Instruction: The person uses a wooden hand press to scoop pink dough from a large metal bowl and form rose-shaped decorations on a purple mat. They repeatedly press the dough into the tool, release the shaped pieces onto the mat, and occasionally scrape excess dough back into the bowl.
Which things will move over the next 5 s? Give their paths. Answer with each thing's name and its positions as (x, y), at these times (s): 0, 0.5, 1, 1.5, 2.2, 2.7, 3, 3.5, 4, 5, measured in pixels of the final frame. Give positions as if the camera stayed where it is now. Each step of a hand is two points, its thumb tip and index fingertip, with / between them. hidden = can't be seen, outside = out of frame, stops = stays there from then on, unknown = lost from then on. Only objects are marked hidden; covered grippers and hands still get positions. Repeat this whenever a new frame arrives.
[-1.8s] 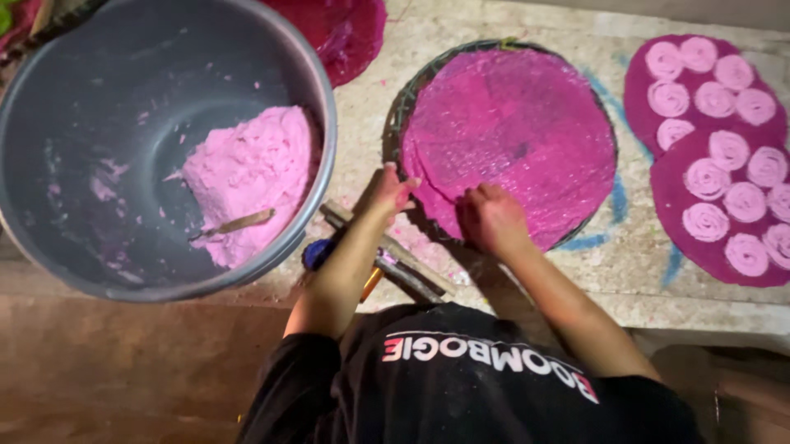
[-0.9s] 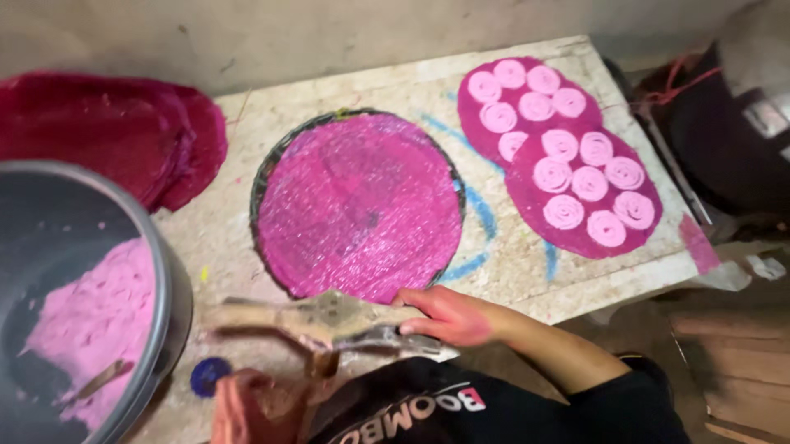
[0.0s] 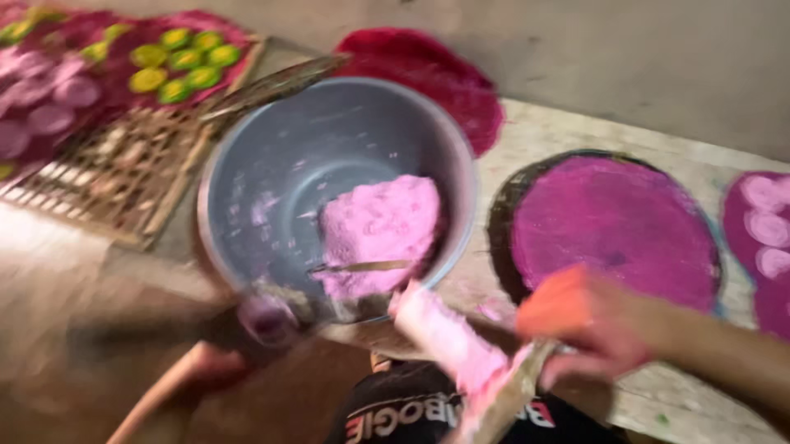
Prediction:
wooden hand press: (407, 345) (259, 204) (269, 213) (262, 207) (303, 217) (288, 206) (304, 220) (294, 212) (260, 174) (448, 224)
thin wooden spatula: (364, 266) (335, 253) (376, 166) (387, 193) (405, 200) (335, 219) (408, 213) (370, 225) (342, 234) (363, 231)
left hand: (317, 314)/(334, 331) (276, 239)/(263, 217) (290, 244)/(254, 208) (281, 240)/(246, 202) (314, 236)/(293, 182) (304, 238)/(292, 200) (316, 244)/(293, 190) (295, 216)/(286, 183) (270, 184)/(245, 149) (409, 277)/(436, 251)
right hand: (535, 389)/(536, 345) (374, 255)/(370, 232) (394, 166)/(385, 162) (399, 210)/(380, 194) (422, 202)/(403, 197) (420, 225)/(391, 209) (334, 243)/(331, 232) (340, 241)/(330, 223) (353, 247)/(340, 226) (510, 180)/(486, 119)

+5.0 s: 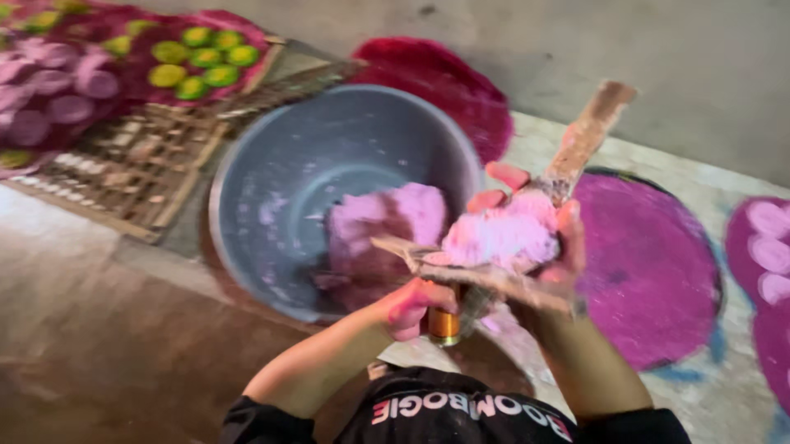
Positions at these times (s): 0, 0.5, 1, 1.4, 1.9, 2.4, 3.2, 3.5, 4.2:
wooden hand press: (500, 259) (649, 339) (697, 237) (678, 248) (654, 245) (669, 238) (655, 220) (651, 246) (639, 219)
left hand: (453, 310)/(480, 284) (623, 358)/(646, 332) (654, 221)/(700, 168) (595, 188)/(615, 167) (556, 182)/(581, 177) (579, 164)/(595, 165) (566, 145)/(590, 145) (552, 169)/(573, 174) (554, 146)/(576, 145)
right hand: (582, 222)/(544, 155) (708, 350)/(709, 346) outside/(721, 296) (763, 283)/(710, 307) (714, 271)/(688, 309) (733, 264)/(704, 292) (714, 248)/(687, 290) (723, 277)/(699, 324) (693, 254)/(674, 292)

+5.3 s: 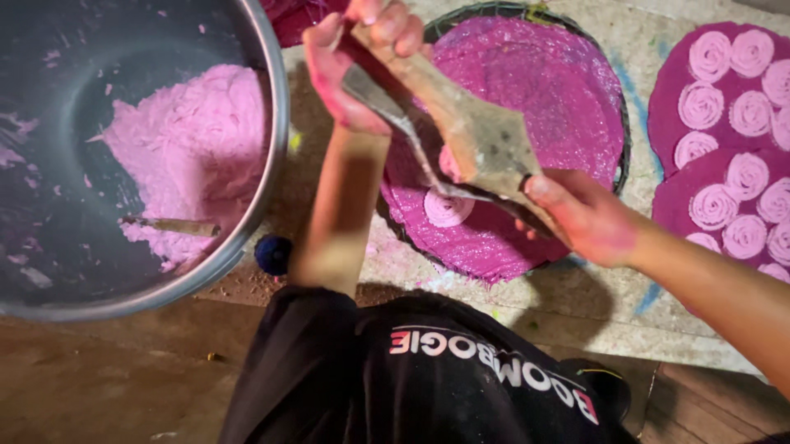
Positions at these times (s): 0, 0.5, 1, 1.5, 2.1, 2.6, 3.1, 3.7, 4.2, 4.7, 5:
wooden hand press: (469, 148) (509, 215) (495, 196) (542, 213) (546, 205) (544, 195) (565, 191) (637, 223) (651, 227) (687, 260) (674, 238)
left hand: (330, 21)/(362, 22) (390, 98)/(425, 102) (333, 33)/(393, 46) (445, 82)/(485, 82) (466, 187)/(491, 171) (475, 204)/(490, 185) (456, 196)/(476, 176) (457, 194)/(480, 184) (454, 190)/(478, 183) (409, 269)/(417, 258) (419, 258)/(416, 245)
right hand: (533, 183)/(513, 211) (579, 242)/(552, 284) (580, 228)/(524, 264) (611, 242)/(558, 264) (607, 247)/(565, 275) (597, 240)/(560, 259) (612, 242)/(562, 248) (682, 299)/(591, 258) (694, 307)/(594, 268) (711, 338)/(630, 288) (701, 319)/(608, 275)

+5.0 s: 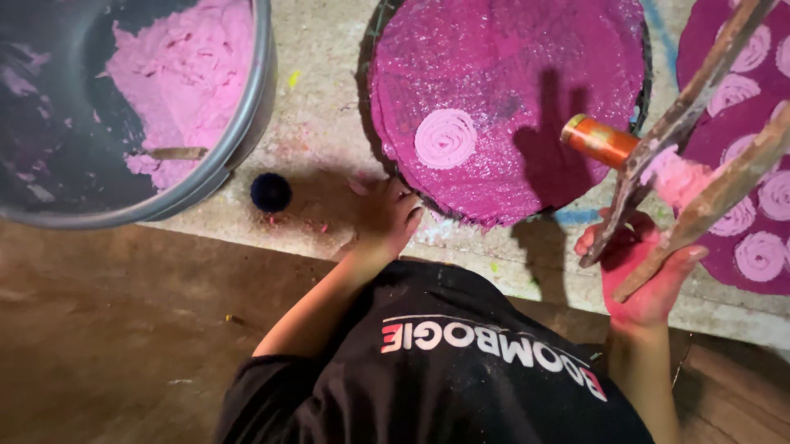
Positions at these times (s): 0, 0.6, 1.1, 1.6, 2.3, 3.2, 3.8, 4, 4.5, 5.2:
wooden hand press: (685, 179) (687, 190) (675, 171) (666, 160) (495, 114) (471, 95) (456, 98) (491, 90) (442, 83) (480, 54)
round woven tray lined with a purple mat: (509, 89) (509, 89) (507, 84) (508, 93) (493, 81) stops
left hand: (422, 212)/(418, 199) (249, 185)/(258, 168) (374, 109)/(366, 75) (392, 148)/(397, 136) (334, 5)/outside outside/(351, 10) outside/(330, 0) outside outside outside
right hand: (710, 259)/(615, 224) (707, 265)/(606, 229) (688, 245)/(598, 212) (678, 231)/(612, 207) (563, 139)/(536, 186) (528, 117)/(535, 164) (522, 122)/(523, 169) (561, 110)/(560, 164) (501, 107)/(503, 153) (540, 81)/(542, 126)

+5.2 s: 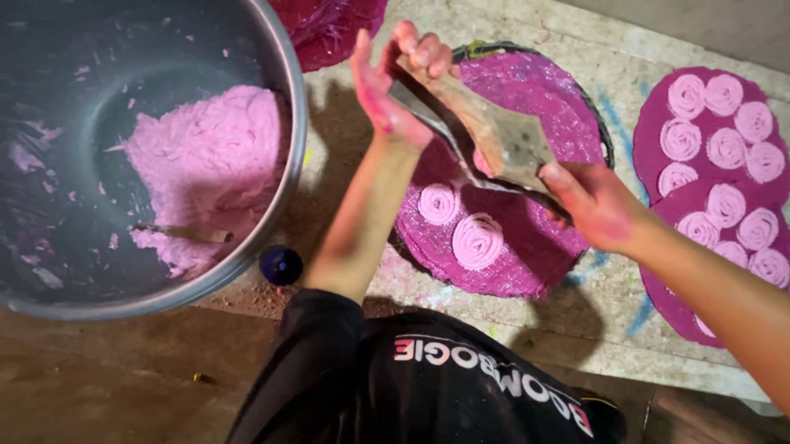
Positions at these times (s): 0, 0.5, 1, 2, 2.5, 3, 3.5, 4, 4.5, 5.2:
wooden hand press: (496, 146) (455, 190) (529, 170) (499, 115) (540, 107) (598, 174) (656, 189) (684, 211) (685, 250) (459, 387)
round woven tray lined with a purple mat: (500, 169) (500, 169) (500, 169) (500, 169) (500, 169) (500, 169) (516, 170) (514, 159) (521, 159) (502, 180)
left hand: (358, 35)/(404, 51) (298, 82)/(348, 102) (403, 60)/(441, 75) (445, 148)/(454, 115) (418, 167)/(421, 148) (423, 204)/(431, 180) (399, 146)/(401, 125) (413, 222)/(391, 190) (452, 252)/(471, 236) (509, 435)/(561, 408)
right hand: (548, 170)/(547, 205) (512, 210)/(511, 249) (578, 190)/(576, 237) (548, 146)/(540, 165) (591, 155)/(557, 169) (647, 234)/(582, 212) (696, 260)/(609, 234) (713, 282)/(619, 253) (703, 317)/(619, 275) outside/(637, 350)

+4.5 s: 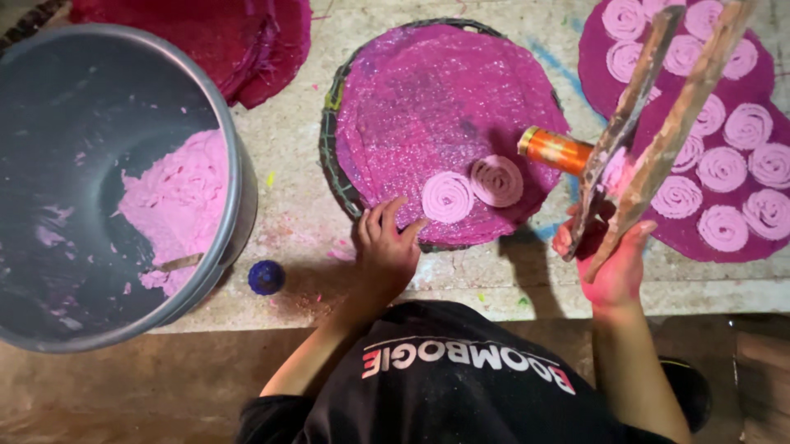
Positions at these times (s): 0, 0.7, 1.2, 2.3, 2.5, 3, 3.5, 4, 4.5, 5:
wooden hand press: (627, 166) (312, 363) outside outside outside outside outside outside outside outside
thin wooden spatula: (179, 263) (179, 263) (179, 263) hidden hidden (250, 303) (184, 314) (87, 329) (43, 338) outside
round woven tray lined with a purple mat: (444, 133) (441, 160) stops
left hand: (412, 241)/(423, 221) (395, 397)/(435, 359) outside/(213, 425) outside outside outside (45, 405)/outside (34, 388)/outside (7, 390)/outside outside
right hand: (662, 229)/(578, 213) (438, 414)/(432, 284) outside (168, 311)/(169, 300) (168, 279)/(161, 268) (233, 340)/(218, 335) (25, 393)/(14, 374) (34, 411)/(18, 399) outside outside

